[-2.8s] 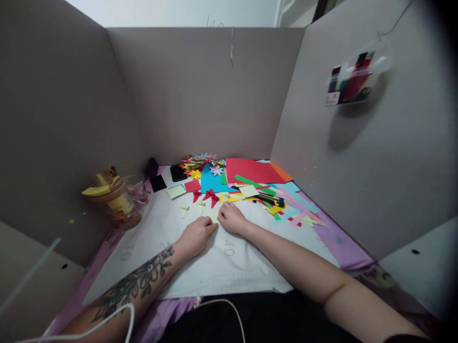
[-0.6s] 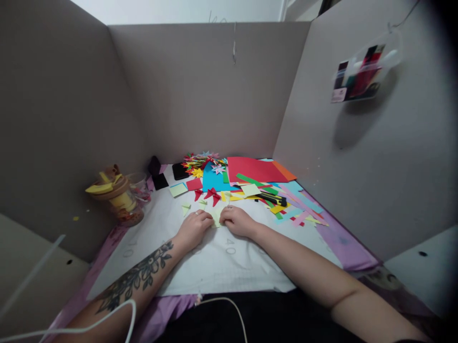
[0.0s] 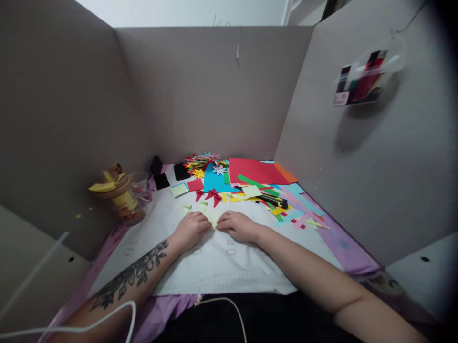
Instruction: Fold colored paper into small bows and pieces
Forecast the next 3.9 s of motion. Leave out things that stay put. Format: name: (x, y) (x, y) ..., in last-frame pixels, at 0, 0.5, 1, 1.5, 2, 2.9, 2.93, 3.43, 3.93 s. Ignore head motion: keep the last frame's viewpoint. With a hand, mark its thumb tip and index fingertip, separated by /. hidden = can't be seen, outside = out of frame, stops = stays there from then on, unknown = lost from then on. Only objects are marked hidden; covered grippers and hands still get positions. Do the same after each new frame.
left hand: (210, 227)/(212, 229) (211, 223)/(212, 227) (210, 223)/(210, 226) (211, 222)/(210, 222) (203, 221)/(209, 219) (205, 221)/(211, 224) (205, 221)/(211, 223) (206, 212)/(210, 212) (209, 216)/(205, 216)
right hand: (226, 228)/(215, 232) (227, 232)/(216, 234) (229, 228)/(215, 230) (226, 229)/(214, 231) (219, 230)/(209, 229) (227, 224)/(220, 228) (227, 225)/(220, 228) (226, 216)/(221, 217) (213, 212)/(210, 201)

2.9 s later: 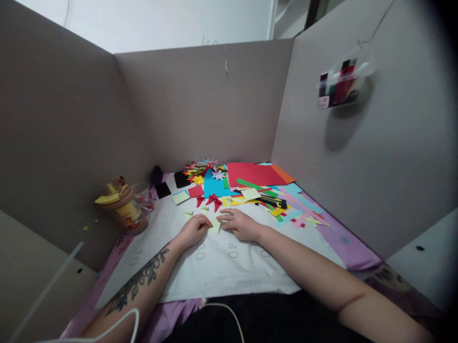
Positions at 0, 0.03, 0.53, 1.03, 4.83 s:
left hand: (207, 226)/(212, 228) (207, 226)/(213, 228) (207, 218)/(211, 217) (210, 220)/(206, 221) (216, 244)/(222, 243)
right hand: (228, 228)/(222, 232) (228, 229)/(222, 233) (227, 220)/(222, 221) (213, 216)/(210, 206) (222, 221)/(222, 224)

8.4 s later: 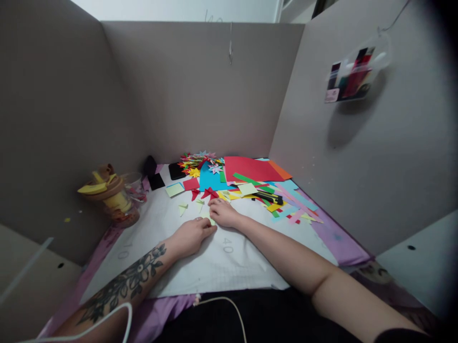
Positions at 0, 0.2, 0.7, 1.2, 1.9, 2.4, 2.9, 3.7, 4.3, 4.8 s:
left hand: (206, 234)/(216, 231) (206, 234)/(216, 231) (208, 234)/(219, 232) (209, 238)/(216, 234) (205, 245)/(206, 246) (201, 230)/(206, 226) (204, 225)/(205, 227) (206, 220)/(206, 223) stops
right hand: (210, 213)/(210, 216) (210, 213)/(209, 215) (211, 215)/(210, 215) (215, 207)/(215, 203) (221, 223)/(213, 227) (221, 221)/(212, 226) (219, 224)/(211, 229) (217, 228)/(211, 233) stops

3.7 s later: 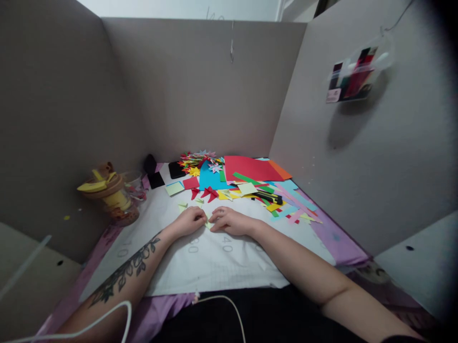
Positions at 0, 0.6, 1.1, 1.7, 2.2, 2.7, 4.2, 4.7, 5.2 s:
left hand: (205, 219)/(206, 222) (206, 218)/(206, 221) (205, 218)/(206, 221) (205, 217)/(204, 218) (198, 213)/(199, 214) (199, 214)/(202, 216) (198, 215)/(199, 213) (196, 213)/(199, 214) (202, 219)/(203, 220)

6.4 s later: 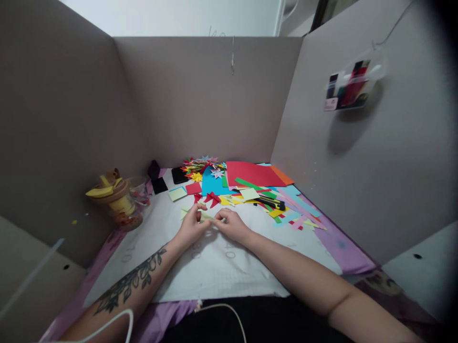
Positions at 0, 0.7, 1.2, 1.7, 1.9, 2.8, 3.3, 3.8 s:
pale yellow-green folding paper: (208, 217) (200, 211) (207, 216) (211, 223) (213, 225) (209, 218) stops
left hand: (211, 221)/(207, 211) (206, 214)/(199, 206) (211, 221)/(207, 213) (201, 226)/(209, 228) (201, 227)/(209, 229) (211, 223)/(207, 220) stops

